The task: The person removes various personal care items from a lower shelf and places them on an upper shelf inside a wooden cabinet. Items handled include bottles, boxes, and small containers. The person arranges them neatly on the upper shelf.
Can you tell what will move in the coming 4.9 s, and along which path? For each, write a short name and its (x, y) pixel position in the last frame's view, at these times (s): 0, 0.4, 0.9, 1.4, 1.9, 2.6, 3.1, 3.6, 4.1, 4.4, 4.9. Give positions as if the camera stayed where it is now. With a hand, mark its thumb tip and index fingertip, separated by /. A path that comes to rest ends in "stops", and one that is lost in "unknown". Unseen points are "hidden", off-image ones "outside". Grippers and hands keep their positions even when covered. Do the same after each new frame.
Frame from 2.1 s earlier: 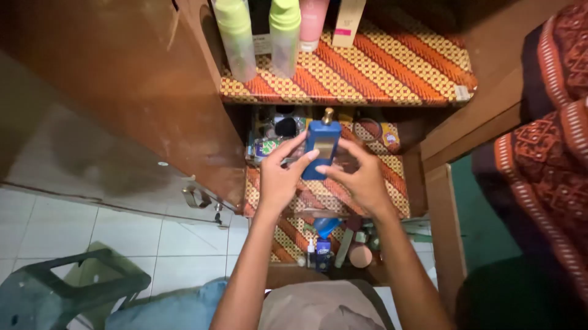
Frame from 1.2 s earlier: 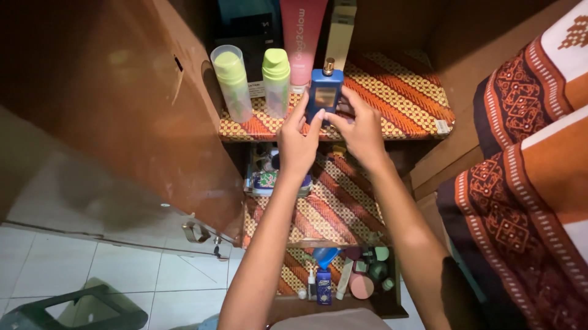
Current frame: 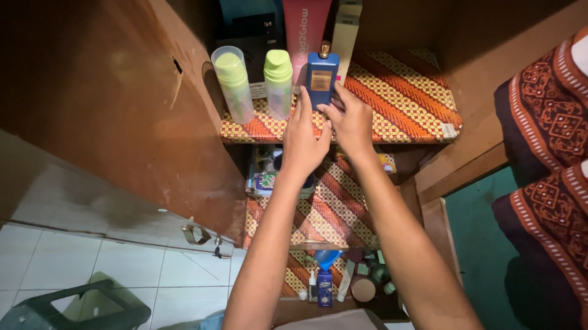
blue rectangular perfume bottle with gold nozzle: (321, 81) (320, 82) (317, 113) stops
black spray bottle: hidden hidden hidden hidden hidden hidden hidden (330, 283) (307, 274) (307, 250) (303, 241)
left hand: (328, 126)/(304, 87) (328, 131)/(304, 94) (327, 141)/(313, 109) (317, 184)/(319, 165) (319, 241)/(329, 234) (325, 250)/(335, 243) (326, 250)/(336, 245) (323, 255)/(326, 254) (296, 240)/(296, 238) (305, 225)/(299, 213) (303, 225)/(280, 199)
right hand: (317, 107)/(332, 80) (314, 112)/(335, 81) (330, 126)/(346, 107) (337, 181)/(338, 173) (329, 244)/(328, 240) (367, 257)/(377, 255) (364, 268)/(370, 269) (323, 294)/(334, 288) (313, 298)/(304, 283) (313, 250)/(301, 256) (311, 238)/(296, 238)

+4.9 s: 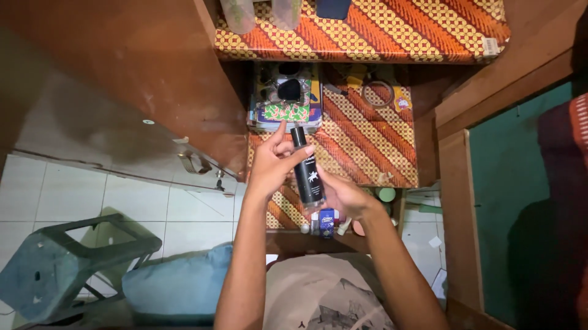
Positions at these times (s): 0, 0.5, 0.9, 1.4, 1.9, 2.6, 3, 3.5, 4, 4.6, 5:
black spray bottle: (308, 171) (307, 163) (318, 145) (335, 136) (389, 87) outside outside outside outside outside outside
left hand: (309, 152)/(284, 126) (310, 142)/(304, 127) (319, 157)/(312, 135) (327, 154)/(317, 122) (368, 114)/(362, 75) (435, 27)/outside (437, 8)/outside outside outside outside outside
right hand: (316, 167)/(300, 169) (306, 174)/(302, 165) (314, 157)/(318, 141) (326, 161)/(336, 132) (360, 123)/(381, 86) (419, 37)/outside (426, 20)/outside outside outside outside outside

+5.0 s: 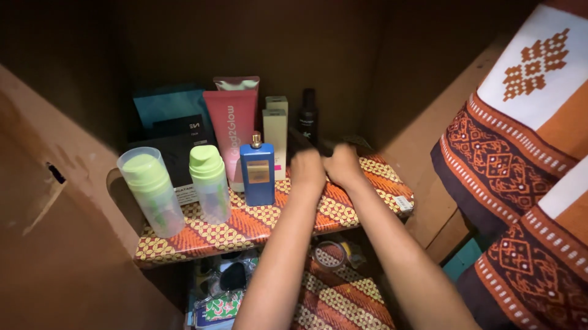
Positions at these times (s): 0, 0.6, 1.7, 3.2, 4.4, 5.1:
left hand: (314, 164)/(315, 162) (313, 170)/(316, 169) (331, 209)/(326, 185) outside outside outside
right hand: (316, 154)/(323, 151) (315, 155)/(320, 157) (328, 184)/(325, 169) outside outside outside

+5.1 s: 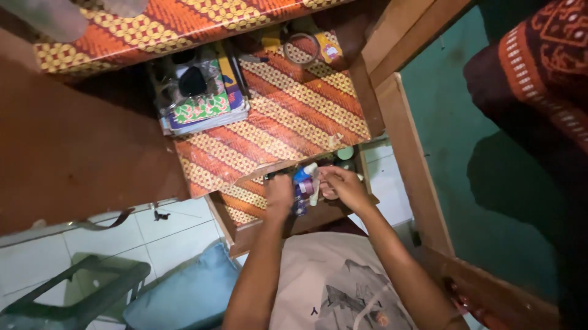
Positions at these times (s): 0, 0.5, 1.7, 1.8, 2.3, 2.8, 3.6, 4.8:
bright blue spray bottle with white nozzle: (303, 174) (293, 185) (257, 176) (262, 175) (246, 154) (242, 157) (227, 62) outside
left hand: (284, 186)/(286, 188) (293, 190)/(292, 185) (246, 178)/(259, 166) (246, 177)/(256, 159) (242, 166)/(238, 144) (233, 165)/(241, 140) (266, 97)/(253, 48) outside
right hand: (323, 175)/(318, 169) (304, 177)/(301, 174) (253, 185)/(273, 150) (252, 183)/(269, 153) (248, 155)/(254, 136) (250, 167)/(252, 133) (281, 95)/(266, 56) outside

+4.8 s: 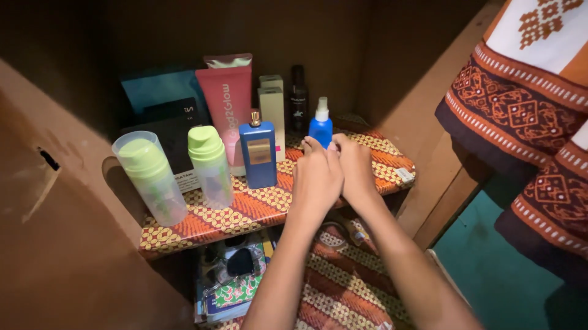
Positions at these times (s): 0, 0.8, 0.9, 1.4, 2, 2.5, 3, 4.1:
bright blue spray bottle with white nozzle: (321, 129) (308, 122) stops
left hand: (333, 145)/(308, 138) (324, 141)/(313, 135) (324, 142)/(312, 135) (338, 157)/(322, 150) (364, 208)/(347, 191) (338, 301)/(349, 282) outside outside
right hand: (331, 146)/(327, 144) (320, 138)/(313, 136) (318, 140)/(312, 139) (319, 152)/(320, 136) (332, 198)/(329, 173) (344, 281)/(333, 263) outside/(337, 329) (353, 323)/(347, 317)

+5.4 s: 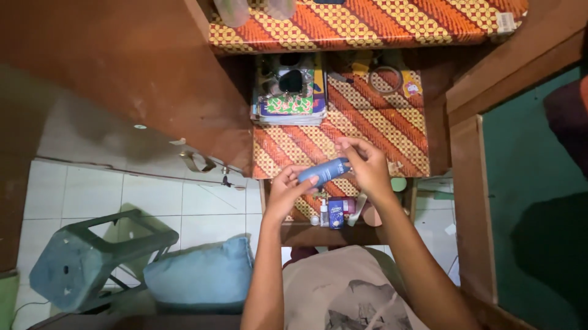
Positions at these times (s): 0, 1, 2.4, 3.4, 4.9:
gray-blue Kahf roll-on deodorant: (324, 171) (317, 129) (306, 133) (319, 127) outside
left hand: (317, 180)/(310, 168) (304, 139)/(305, 135) (290, 143)/(306, 130) (307, 141)/(300, 124) (400, 35)/outside
right hand: (346, 143)/(341, 137) (328, 121)/(334, 100) (296, 171)/(316, 120) (307, 159)/(333, 113) (384, 28)/outside

